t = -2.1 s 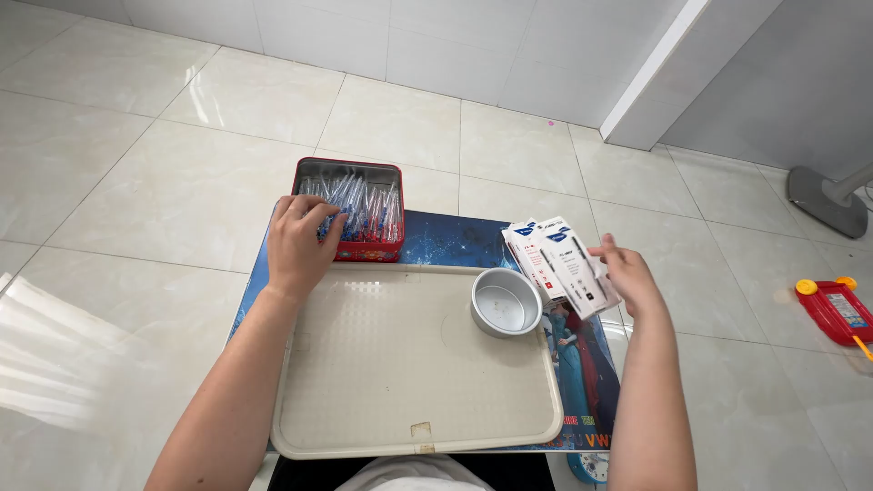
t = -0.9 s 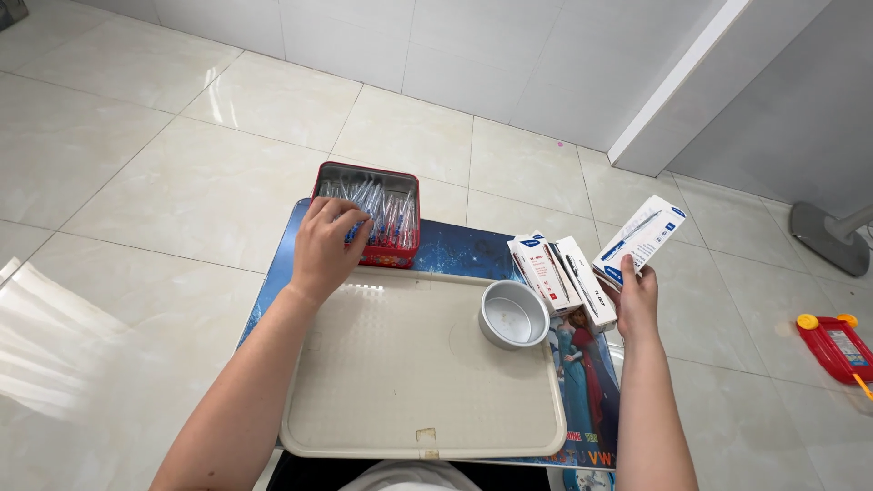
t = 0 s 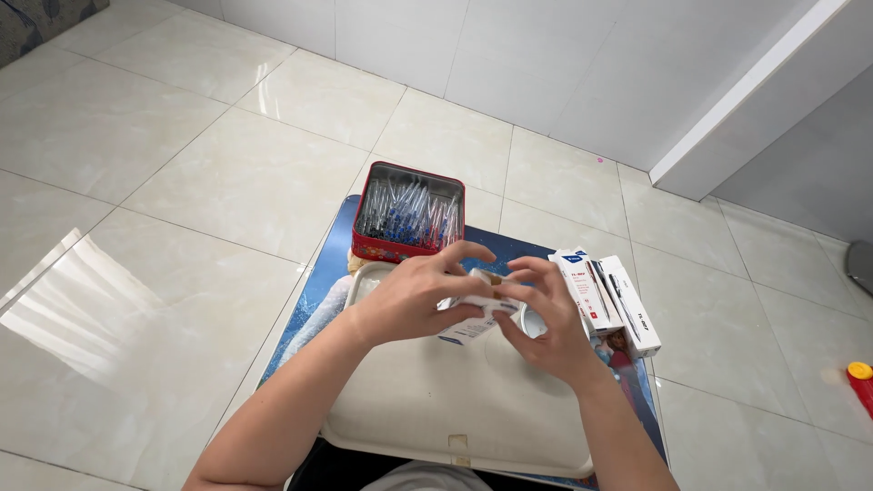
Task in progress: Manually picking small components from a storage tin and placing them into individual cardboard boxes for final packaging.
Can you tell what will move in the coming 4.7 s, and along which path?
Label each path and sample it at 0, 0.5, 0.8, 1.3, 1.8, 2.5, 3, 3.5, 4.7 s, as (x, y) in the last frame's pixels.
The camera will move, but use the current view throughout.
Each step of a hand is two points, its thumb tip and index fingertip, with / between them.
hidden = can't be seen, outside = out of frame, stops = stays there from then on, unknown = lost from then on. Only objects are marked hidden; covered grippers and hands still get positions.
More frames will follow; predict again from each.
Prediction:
white cardboard box with blue pen picture: (476, 311) (474, 324) (470, 338) (464, 316) (469, 348) (470, 314) (482, 319) (478, 305) (472, 301)
left hand: (478, 316)/(490, 300) (455, 341)/(497, 320) (446, 352)/(439, 339) (457, 314)/(443, 319) (457, 343)/(462, 333) (454, 308)/(461, 286) (456, 314)/(468, 301) (457, 294)/(464, 281) (385, 203)/(392, 196)
right hand: (495, 318)/(496, 290) (479, 342)/(500, 324) (482, 364)/(494, 362) (484, 335)/(481, 322) (481, 363)/(474, 337) (483, 330)/(484, 290) (483, 344)/(482, 290) (475, 331)/(477, 281) (473, 329)/(476, 282)

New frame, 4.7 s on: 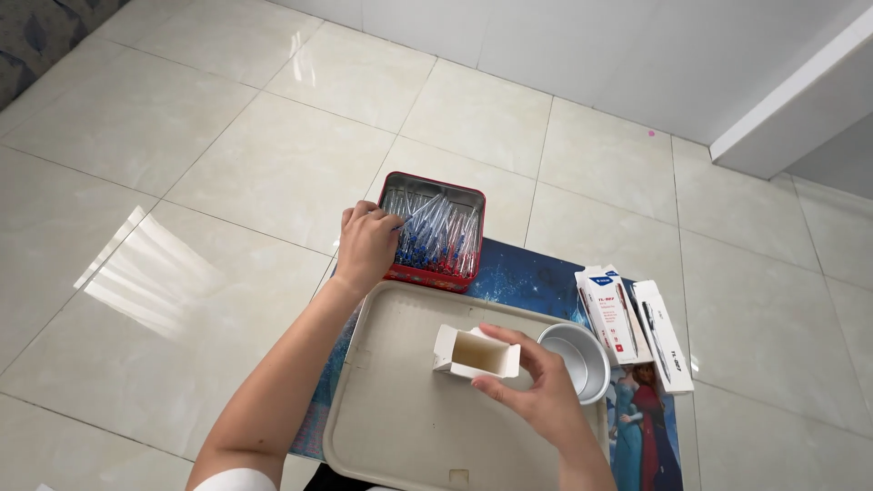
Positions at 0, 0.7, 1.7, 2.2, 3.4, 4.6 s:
left hand: (394, 232)/(401, 224) (439, 370)/(452, 364) (410, 232)/(404, 232) (444, 326)/(442, 315) (418, 229)/(401, 221) (445, 367)/(463, 344)

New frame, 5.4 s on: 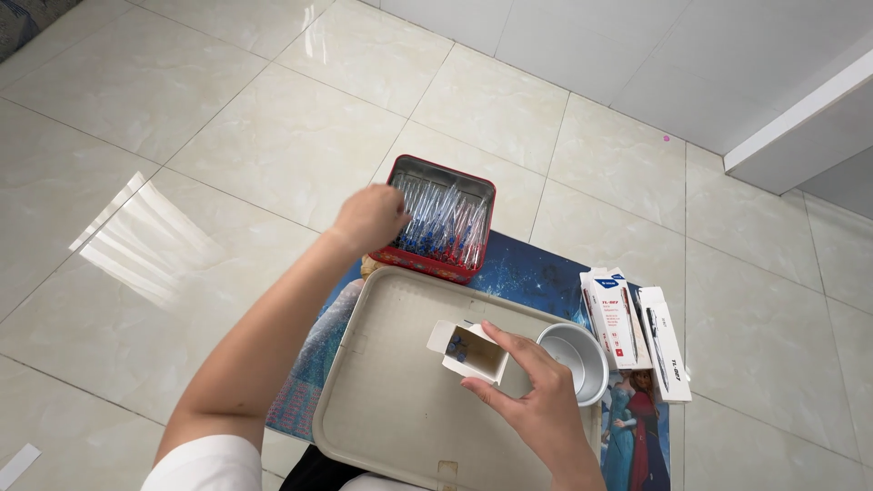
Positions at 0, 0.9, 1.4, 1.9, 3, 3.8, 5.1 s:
white cardboard box with blue pen picture: (473, 353) (477, 352) (478, 352) (479, 352) (505, 365) (483, 351) (488, 353)
left hand: (410, 218)/(397, 213) (424, 237)/(413, 222) (416, 235)/(411, 231) (426, 240)/(410, 238) (468, 383)/(485, 360) (426, 228)/(425, 223) (420, 248)/(412, 229)

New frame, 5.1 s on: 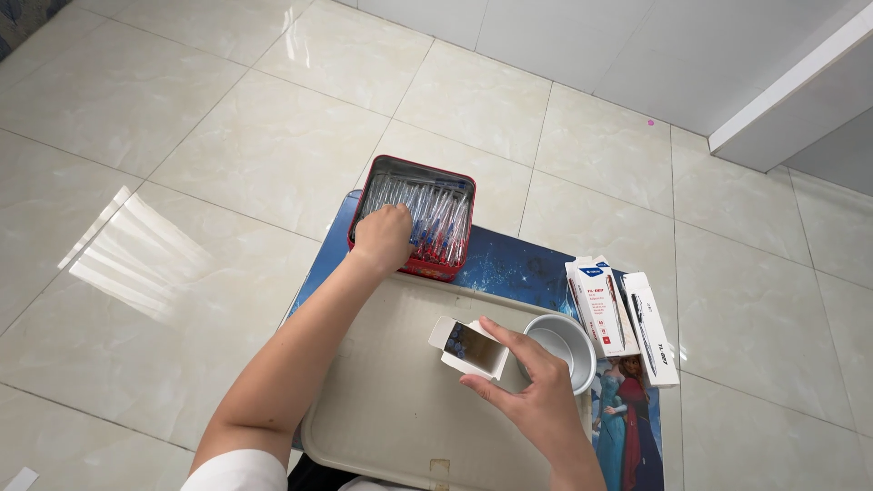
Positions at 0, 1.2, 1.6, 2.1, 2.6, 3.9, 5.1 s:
left hand: (406, 247)/(397, 229) (472, 347)/(478, 332) (401, 237)/(385, 226) (392, 241)/(395, 232) (446, 336)/(458, 321) (401, 218)/(391, 219) (385, 232)/(383, 229)

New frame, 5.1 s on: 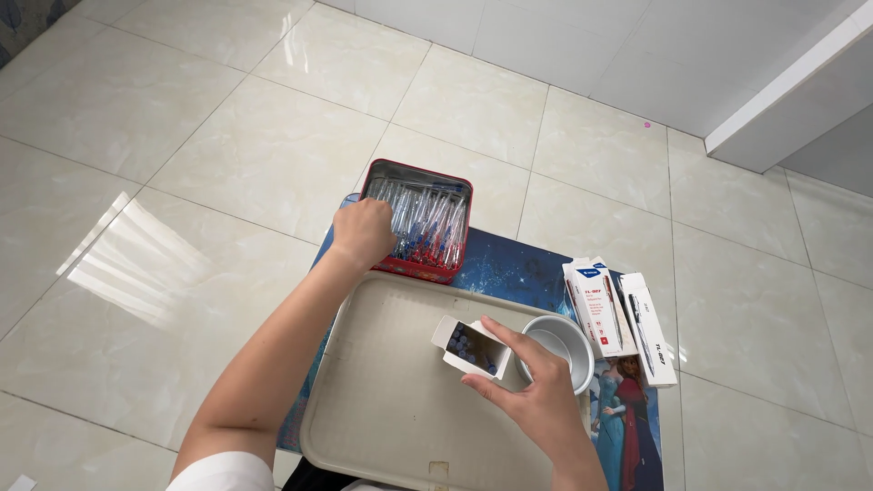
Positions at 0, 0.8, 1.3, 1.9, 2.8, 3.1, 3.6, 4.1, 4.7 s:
white cardboard box with blue pen picture: (475, 349) (476, 348) (492, 360) (476, 346) (475, 347) (479, 350) (478, 340) (469, 360) (481, 358)
clear pen with blue cap: hidden hidden hidden hidden (401, 192) (466, 332) hidden hidden hidden
left hand: (380, 233)/(378, 230) (426, 269)/(425, 252) (469, 359)/(486, 344) (389, 250)/(383, 235) (387, 191)/(377, 194) (447, 337)/(447, 318) (476, 368)/(487, 322) (398, 234)/(391, 232) (415, 234)/(406, 227)
right hand: (464, 383)/(483, 320) (463, 382)/(483, 318) (469, 380)/(492, 323) (465, 383)/(484, 319) (463, 381)/(483, 318) (466, 382)/(485, 319) (471, 371)/(493, 311) (471, 385)/(478, 316) (482, 387)/(491, 323)

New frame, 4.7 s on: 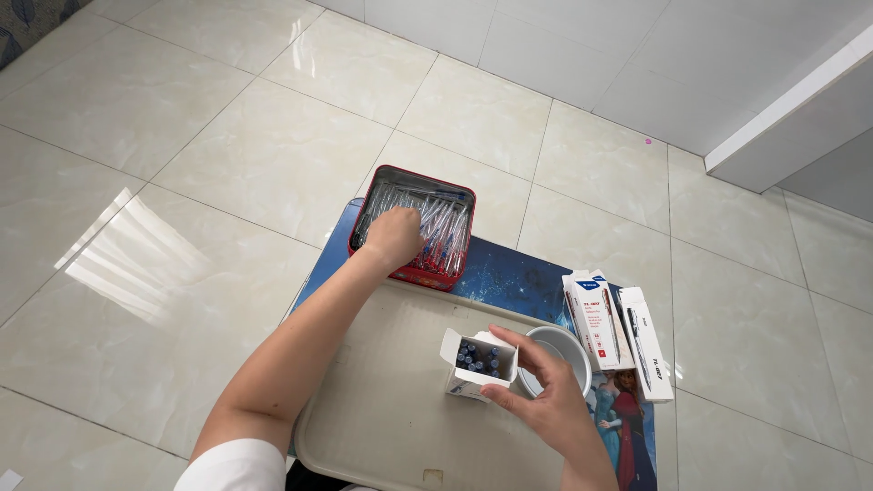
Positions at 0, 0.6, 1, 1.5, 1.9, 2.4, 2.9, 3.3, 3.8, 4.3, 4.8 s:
white cardboard box with blue pen picture: (480, 366) (482, 370) (495, 383) (506, 384) (487, 371) (487, 370) (494, 386) (489, 372) (491, 371) (497, 379) (508, 383)
clear pen with blue cap: hidden (404, 183) (518, 331) hidden hidden hidden hidden hidden hidden hidden hidden
left hand: (418, 241)/(408, 234) (415, 213)/(414, 205) (529, 370)/(532, 360) (541, 358)/(540, 338) (418, 233)/(407, 229) (423, 238)/(410, 225) (526, 374)/(527, 360) (456, 220)/(450, 220) (419, 235)/(412, 225) (524, 359)/(515, 342) (533, 362)/(532, 353)
right hand: (481, 394)/(491, 331) (483, 402)/(492, 337) (490, 410)/(498, 347) (495, 407)/(503, 363) (491, 404)/(498, 339) (489, 402)/(497, 339) (495, 405)/(502, 351) (491, 405)/(499, 340) (492, 403)/(500, 338) (495, 407)/(505, 345) (496, 401)/(508, 350)

